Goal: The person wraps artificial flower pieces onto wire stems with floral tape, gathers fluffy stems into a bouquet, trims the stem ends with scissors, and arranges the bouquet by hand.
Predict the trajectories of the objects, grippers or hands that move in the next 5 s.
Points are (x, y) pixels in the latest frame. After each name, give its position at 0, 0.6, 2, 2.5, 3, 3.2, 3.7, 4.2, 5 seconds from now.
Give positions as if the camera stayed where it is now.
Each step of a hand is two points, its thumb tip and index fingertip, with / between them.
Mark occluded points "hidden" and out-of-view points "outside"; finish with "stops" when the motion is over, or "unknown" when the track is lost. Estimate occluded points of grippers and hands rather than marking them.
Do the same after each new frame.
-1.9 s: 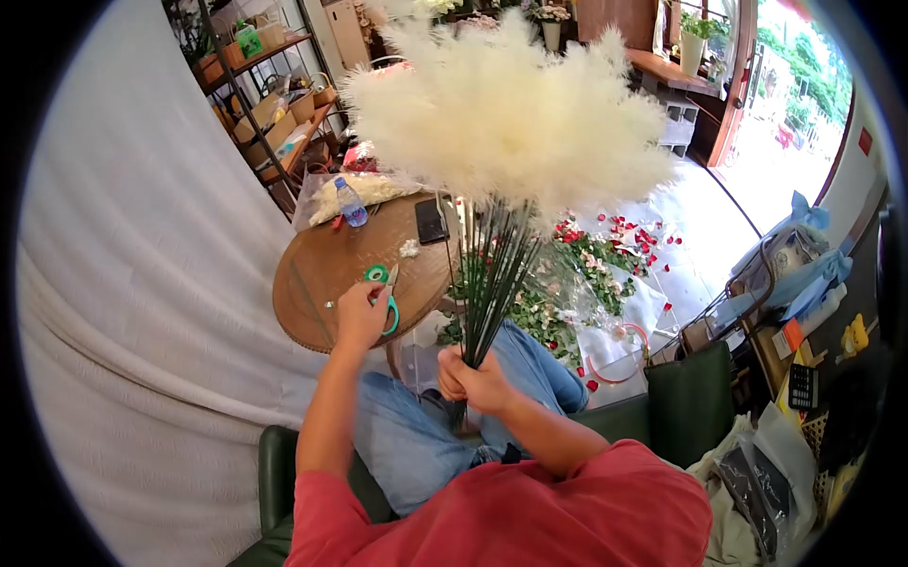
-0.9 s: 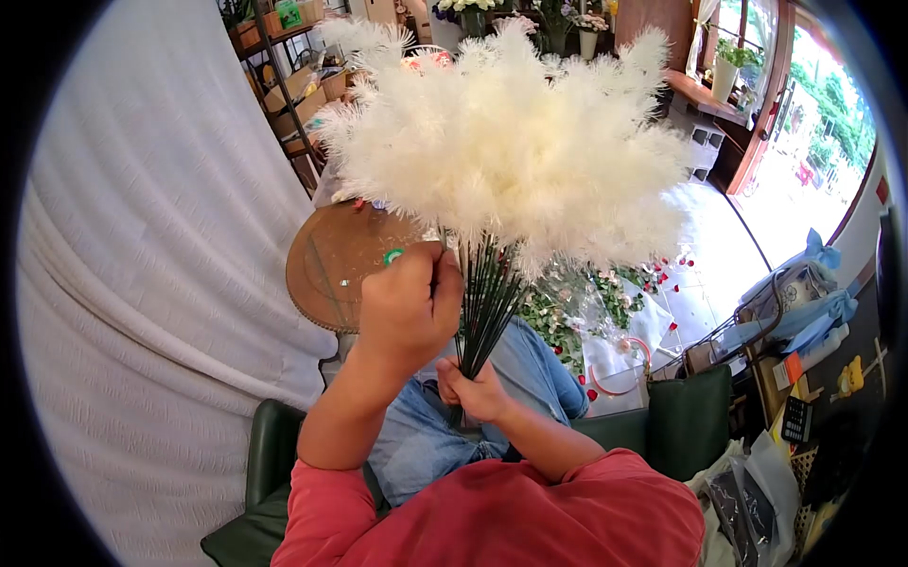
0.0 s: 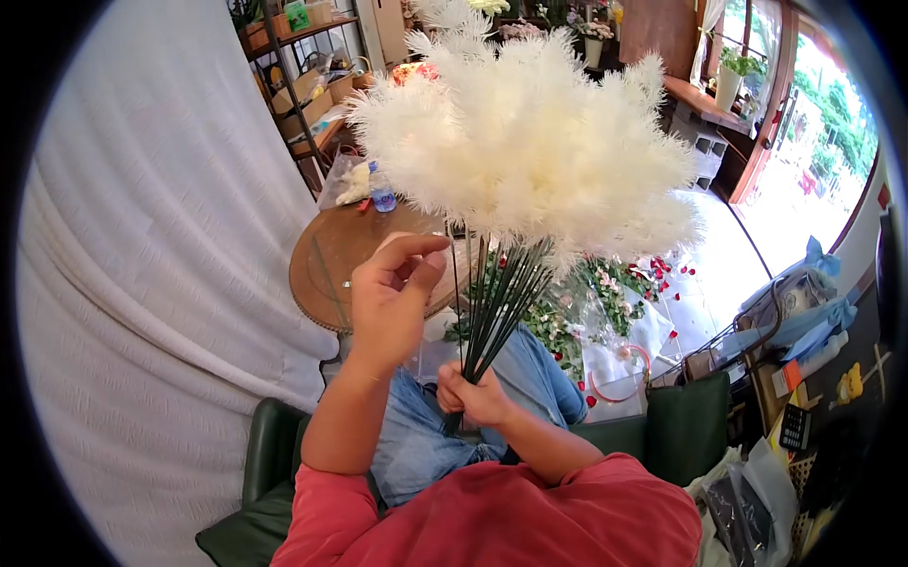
bouquet of fluffy white flowers on green wire stems: (514, 201) (498, 201) (470, 221) (470, 221) (463, 217) stops
left hand: (436, 255)/(440, 246) (432, 255)/(429, 266) (455, 284)/(437, 250) (456, 283)/(439, 247) (448, 272)/(434, 249) (450, 269)/(428, 252) (440, 273)/(431, 252) (436, 287)/(431, 256) (446, 289)/(436, 267)

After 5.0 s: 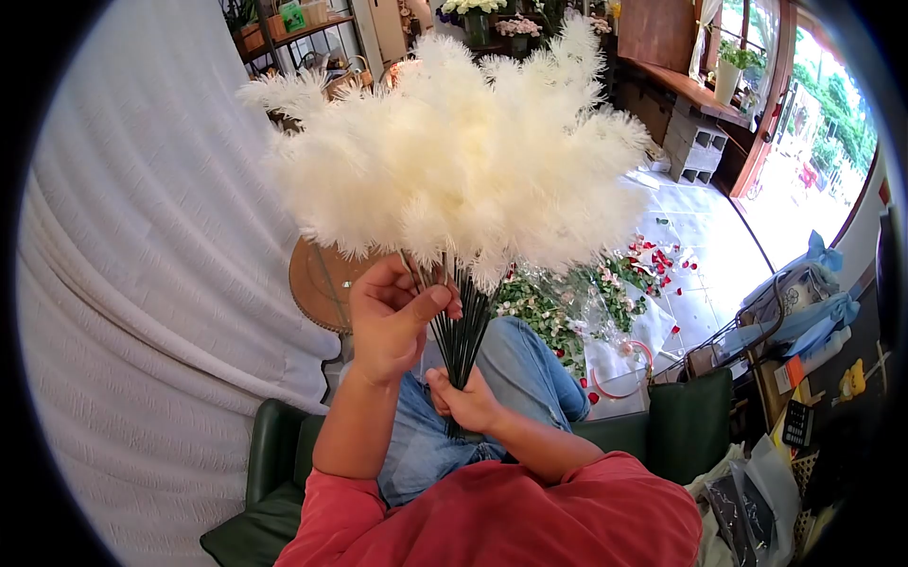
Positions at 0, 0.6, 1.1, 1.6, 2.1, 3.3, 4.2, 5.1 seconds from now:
bouquet of fluffy white flowers on green wire stems: (457, 220) (441, 217) (437, 218) (456, 201) (453, 214) (439, 206) (409, 203) (399, 216)
left hand: (441, 291)/(431, 269) (427, 276)/(408, 262) (428, 274)/(404, 258) (433, 282)/(400, 248) (457, 304)/(447, 304) (442, 284)/(431, 291) (447, 324)/(443, 338) (407, 283)/(399, 286)
right hand: (430, 371)/(443, 394) (426, 371)/(438, 396) (425, 372)/(436, 396) (432, 363)/(440, 389) (441, 358)/(434, 371) (444, 347)/(445, 365) (420, 390)/(422, 380) (427, 365)/(437, 384)

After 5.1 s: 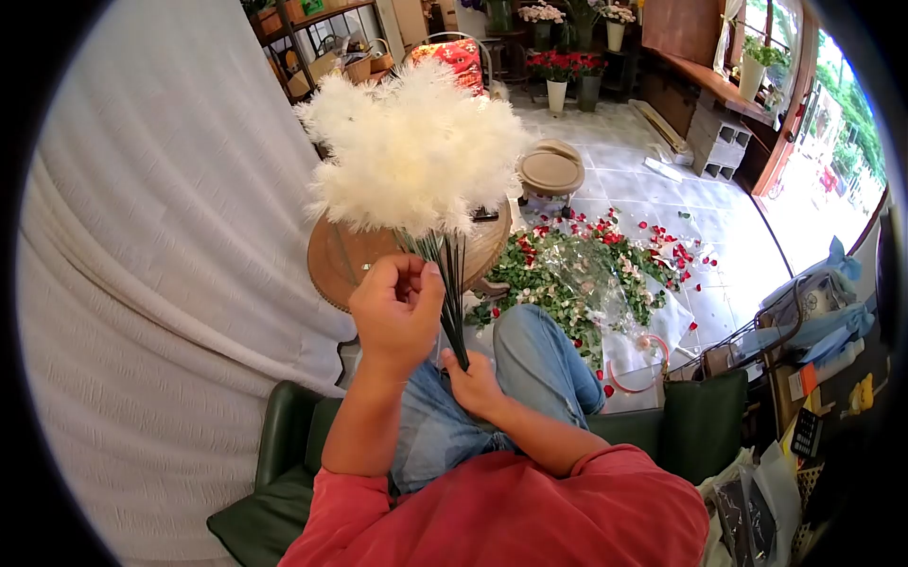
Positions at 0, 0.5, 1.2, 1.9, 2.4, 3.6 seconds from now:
bouquet of fluffy white flowers on green wire stems: (423, 198) (436, 191) (441, 189) (432, 190) (440, 187) (447, 189)
left hand: (430, 268)/(422, 271) (430, 264)/(429, 267) (420, 267)/(422, 275) (455, 270)/(432, 254) (456, 262)/(444, 256) (428, 260)/(421, 269)
right hand: (446, 352)/(455, 371) (455, 345)/(458, 364) (456, 343)/(463, 364) (457, 338)/(464, 352) (466, 341)/(471, 347) (462, 340)/(463, 344)

